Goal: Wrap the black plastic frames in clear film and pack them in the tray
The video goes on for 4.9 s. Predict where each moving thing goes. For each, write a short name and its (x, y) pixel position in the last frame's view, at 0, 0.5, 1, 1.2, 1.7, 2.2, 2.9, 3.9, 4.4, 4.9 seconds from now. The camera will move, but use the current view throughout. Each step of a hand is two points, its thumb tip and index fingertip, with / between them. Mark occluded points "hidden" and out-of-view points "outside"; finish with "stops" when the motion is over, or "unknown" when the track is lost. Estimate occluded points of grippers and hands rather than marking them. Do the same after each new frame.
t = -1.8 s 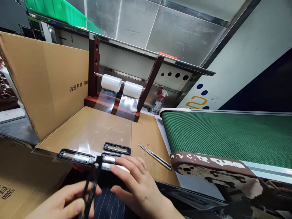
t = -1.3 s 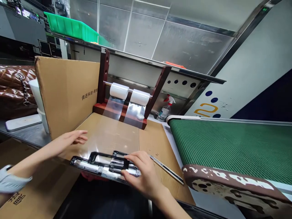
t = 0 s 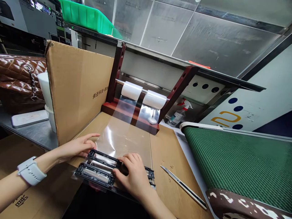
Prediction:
silver utility knife: (184, 187) (184, 187) (184, 187) (184, 187) (170, 174) (178, 178) (150, 173) (160, 180) (174, 186) (174, 181)
left hand: (98, 145)/(100, 136) (97, 145)/(100, 134) (98, 136)/(100, 134) (100, 135)/(101, 130) (93, 121)/(93, 114) (117, 158)/(121, 155) (121, 174)/(128, 158) unknown
right hand: (115, 168)/(116, 160) (114, 167)/(115, 159) (114, 166)/(115, 158) (113, 166)/(115, 158) (172, 169)/(167, 161) (180, 180)/(177, 176) (134, 173)/(130, 169) (149, 180)/(143, 175) (164, 186)/(158, 182) (174, 184)/(165, 177)

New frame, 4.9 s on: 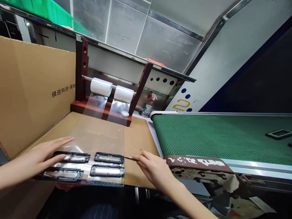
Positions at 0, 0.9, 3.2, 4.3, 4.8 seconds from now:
black plastic frame: (61, 175) (61, 175) (62, 175) outside outside
silver utility knife: (139, 159) (81, 157) (154, 165) stops
left hand: (60, 155)/(68, 140) (45, 168)/(57, 152) (50, 188)/(54, 183) unknown
right hand: (139, 161)/(132, 158) (79, 163)/(73, 157) (78, 182)/(77, 165) outside outside

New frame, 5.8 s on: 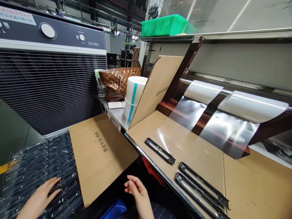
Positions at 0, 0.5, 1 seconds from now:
black plastic frame: (198, 197) (198, 197) (185, 199)
right hand: (131, 179)/(127, 177) outside/(204, 214) outside

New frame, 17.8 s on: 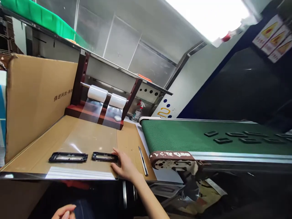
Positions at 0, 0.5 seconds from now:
right hand: (113, 165)/(112, 148) (113, 157)/(113, 144)

